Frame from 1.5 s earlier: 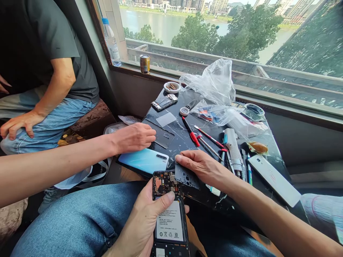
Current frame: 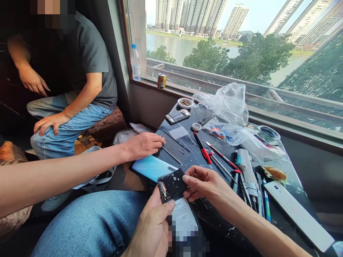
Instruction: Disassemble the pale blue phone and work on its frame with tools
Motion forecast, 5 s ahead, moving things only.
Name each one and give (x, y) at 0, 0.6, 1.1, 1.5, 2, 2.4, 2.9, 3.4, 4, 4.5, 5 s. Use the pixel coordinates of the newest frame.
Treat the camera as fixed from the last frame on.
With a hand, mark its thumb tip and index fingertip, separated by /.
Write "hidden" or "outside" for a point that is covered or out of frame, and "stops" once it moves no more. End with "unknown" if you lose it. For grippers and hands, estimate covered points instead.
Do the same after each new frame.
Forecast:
opened black phone with exposed battery: (181, 216) (184, 219) (184, 219) (184, 221) (184, 221) (186, 224) (184, 225) (183, 227) (182, 225) (180, 222) (181, 221)
black plastic motherboard cover: (175, 183) (174, 187) (175, 187) (177, 189) (178, 190) (178, 192) (177, 192) (179, 194) (187, 185) (190, 189) (179, 187)
left hand: (151, 144)/(164, 135) (159, 149)/(167, 144) (159, 150)/(171, 146) (156, 148)/(167, 144) (154, 143)/(162, 141) (176, 177)/(175, 166) (181, 194)/(177, 183) (180, 193)/(178, 185) (181, 196)/(178, 184) (178, 194)/(176, 182) (169, 185)/(177, 180)
right hand: (182, 175)/(187, 181) (181, 185)/(187, 192) (182, 187)/(189, 191) (186, 190)/(192, 196) (187, 192)/(196, 197) (188, 188)/(193, 190) (188, 204)/(181, 184) (189, 203)/(186, 185) (191, 188)/(195, 185) (193, 187)/(187, 179) (184, 186)/(188, 188)

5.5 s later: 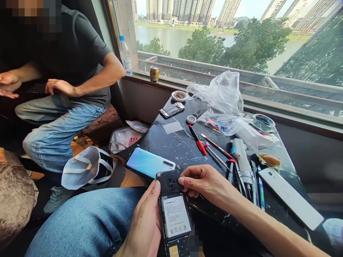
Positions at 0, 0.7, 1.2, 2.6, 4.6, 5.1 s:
opened black phone with exposed battery: (175, 213) (176, 216) (173, 222) (167, 228) hidden hidden
black plastic motherboard cover: (170, 183) (172, 185) (171, 189) (165, 191) hidden hidden
left hand: (162, 180)/(171, 174) (167, 182)/(171, 175) (165, 183)/(166, 179) (160, 178)/(158, 190) unknown
right hand: (177, 181)/(181, 185) (178, 183)/(189, 186) (173, 176)/(185, 190) (166, 202)/(190, 206) unknown

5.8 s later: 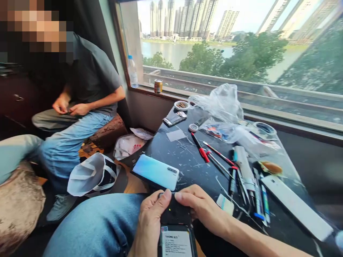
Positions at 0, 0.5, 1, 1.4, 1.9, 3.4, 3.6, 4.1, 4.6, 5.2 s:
opened black phone with exposed battery: (177, 239) (175, 240) (176, 224) (176, 226) (174, 223) (175, 219) (175, 218) (174, 215) (173, 210) (174, 212)
black plastic motherboard cover: (176, 209) (172, 202) (176, 190) (175, 191) (175, 188) (174, 185) (172, 185) (171, 183) stops
left hand: (171, 188)/(169, 202) (163, 183)/(164, 184) (175, 191)/(179, 190) (175, 194)/(176, 193) (166, 191)/(168, 198) (169, 189)/(173, 194) (168, 187)/(172, 191) (168, 188)/(170, 186) (171, 192)/(168, 180) (173, 192)/(173, 181)
right hand: (174, 193)/(190, 209) (173, 213)/(196, 218) (181, 199)/(200, 207) (180, 200)/(200, 206) (182, 201)/(199, 208) (181, 202)/(191, 213) (183, 203)/(186, 209) (178, 196)/(184, 198) (180, 190)/(181, 185) (182, 194)/(177, 195)

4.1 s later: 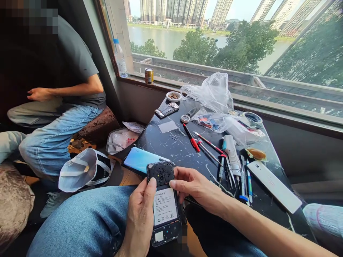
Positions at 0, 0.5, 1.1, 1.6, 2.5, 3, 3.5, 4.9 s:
opened black phone with exposed battery: (164, 203) (163, 198) (164, 200) (163, 198) (166, 199) (164, 202) (167, 208) (168, 211)
left hand: (158, 178)/(161, 176) (161, 181)/(159, 170) (163, 182)/(164, 171) (162, 179)/(163, 170) (165, 180)/(166, 172) (159, 179)/(162, 175) (161, 178)/(165, 179) (160, 179)/(167, 184)
right hand: (167, 185)/(174, 187) (170, 179)/(171, 174) (171, 183)/(166, 184) (172, 178)/(169, 179) (169, 181)/(167, 163) (165, 181)/(177, 191) (172, 180)/(177, 195) (170, 187)/(180, 197)

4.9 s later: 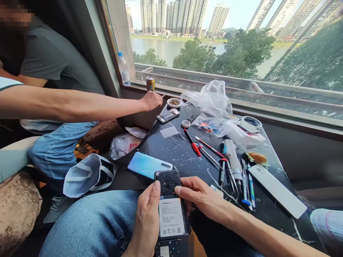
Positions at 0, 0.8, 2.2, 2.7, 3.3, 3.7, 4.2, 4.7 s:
opened black phone with exposed battery: (171, 213) (162, 223) (132, 196) (148, 235) (167, 248) (174, 252) (174, 243) (161, 227)
black plastic motherboard cover: (168, 182) (158, 189) (125, 178) (144, 196) (168, 204) (173, 210) (172, 203) (160, 192)
left hand: (163, 182)/(169, 188) (150, 175)/(154, 184) (125, 179)/(135, 176) (153, 198)/(157, 194) (178, 210)/(180, 205) (187, 222)/(179, 198) (181, 210)/(182, 201) (153, 188)/(180, 206)
right hand: (172, 190)/(182, 200) (163, 196)/(173, 206) (90, 132)/(116, 143) (153, 206)/(166, 208) (176, 214)/(187, 224) (179, 203)/(193, 215) (178, 196)/(193, 203) (170, 179)/(175, 194)

